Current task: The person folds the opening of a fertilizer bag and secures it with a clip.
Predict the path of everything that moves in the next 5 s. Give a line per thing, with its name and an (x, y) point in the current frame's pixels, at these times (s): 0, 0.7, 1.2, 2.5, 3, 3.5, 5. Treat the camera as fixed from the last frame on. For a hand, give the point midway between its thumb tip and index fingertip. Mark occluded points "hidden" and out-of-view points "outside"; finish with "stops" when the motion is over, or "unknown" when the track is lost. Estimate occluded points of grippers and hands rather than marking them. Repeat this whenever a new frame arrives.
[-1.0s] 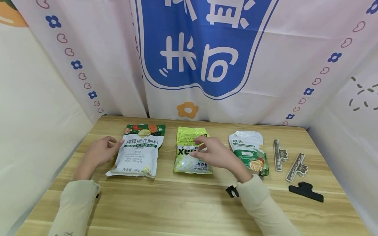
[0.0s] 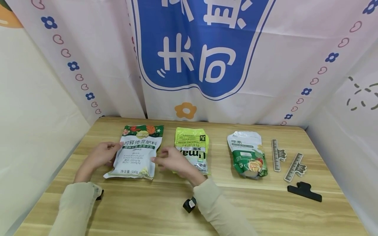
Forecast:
white fertilizer bag with green floral top: (136, 153) (136, 153) (136, 153) (135, 153) (138, 151) (146, 153) (191, 171)
left hand: (116, 145) (120, 146) (121, 153) (124, 149) (126, 147) (132, 153) (173, 173)
right hand: (151, 154) (143, 157) (142, 158) (141, 161) (146, 159) (154, 163) (201, 180)

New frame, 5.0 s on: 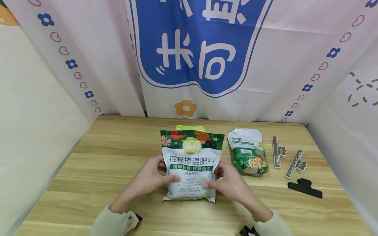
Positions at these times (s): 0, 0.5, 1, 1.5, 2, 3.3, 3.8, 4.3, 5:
white fertilizer bag with green floral top: (191, 169) (195, 171) (193, 171) (195, 170) (194, 171) (194, 175) stops
left hand: (173, 171) (177, 172) (176, 172) (175, 171) (176, 156) (167, 160) (167, 160) (174, 161) (175, 159)
right hand: (201, 178) (203, 179) (204, 157) (205, 153) (203, 154) (212, 157) (207, 158) stops

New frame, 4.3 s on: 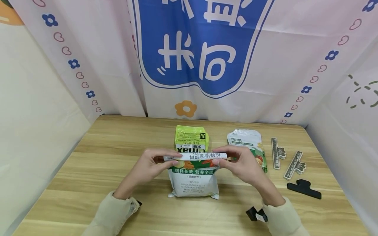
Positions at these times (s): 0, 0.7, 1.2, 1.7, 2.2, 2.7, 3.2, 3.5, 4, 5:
silver crown-handled metal clip: (278, 153) (278, 153) (278, 153) (278, 153) (278, 153) (278, 153) (278, 153) (276, 153) (273, 152) (277, 142)
left hand: (174, 160) (175, 158) (172, 160) (170, 159) (170, 168) stops
right hand: (207, 155) (207, 156) (209, 159) (211, 161) (251, 146) (279, 144) (274, 154) (275, 154) (274, 154) (277, 139)

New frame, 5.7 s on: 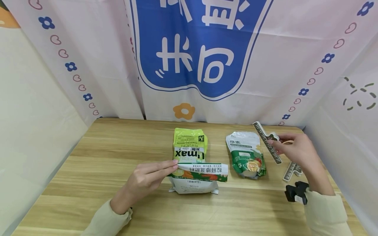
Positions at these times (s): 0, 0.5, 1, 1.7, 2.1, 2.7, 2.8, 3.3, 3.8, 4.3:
silver crown-handled metal clip: (268, 142) (254, 141) (245, 146) (233, 153) (228, 158) (212, 165) (210, 166) (202, 168) (199, 168) (197, 167)
right hand: (263, 140) (253, 141) (244, 146) (233, 155) (226, 161) (213, 167) (211, 167) (203, 169) (198, 169) (195, 170)

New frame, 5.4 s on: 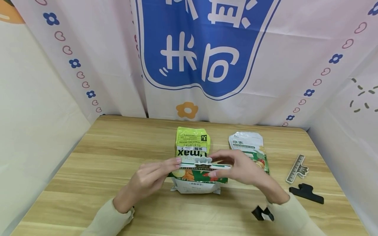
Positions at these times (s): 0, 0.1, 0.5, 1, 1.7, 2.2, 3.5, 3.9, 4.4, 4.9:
white fertilizer bag with green floral top: (198, 179) (198, 179) (198, 180) (196, 179) (196, 178) (195, 180) (166, 162) (155, 154) (146, 149) (142, 148)
silver crown-handled metal clip: (203, 165) (203, 165) (203, 165) (202, 163) (202, 159) (199, 155) (170, 132) (160, 126) (153, 125) (151, 128)
left hand: (169, 168) (170, 168) (173, 167) (174, 167) (179, 170) (175, 166) (144, 136) (133, 132) (126, 130) (122, 131)
right hand: (203, 166) (204, 168) (203, 174) (203, 178) (203, 177) (208, 189) (185, 170) (172, 160) (160, 155) (153, 158)

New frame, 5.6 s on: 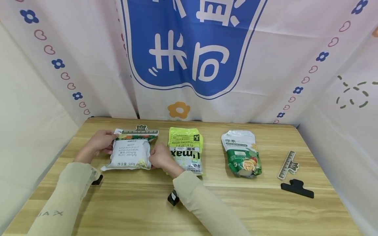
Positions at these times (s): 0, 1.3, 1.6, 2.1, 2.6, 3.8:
lime-green Umax fertilizer bag: (186, 151) (186, 151) (186, 151) (186, 151) (192, 154) (201, 157)
left hand: (112, 133) (124, 125) (139, 125) (161, 137) (167, 146) (171, 145)
right hand: (150, 160) (156, 144) (173, 139) (197, 140) (195, 150) (198, 150)

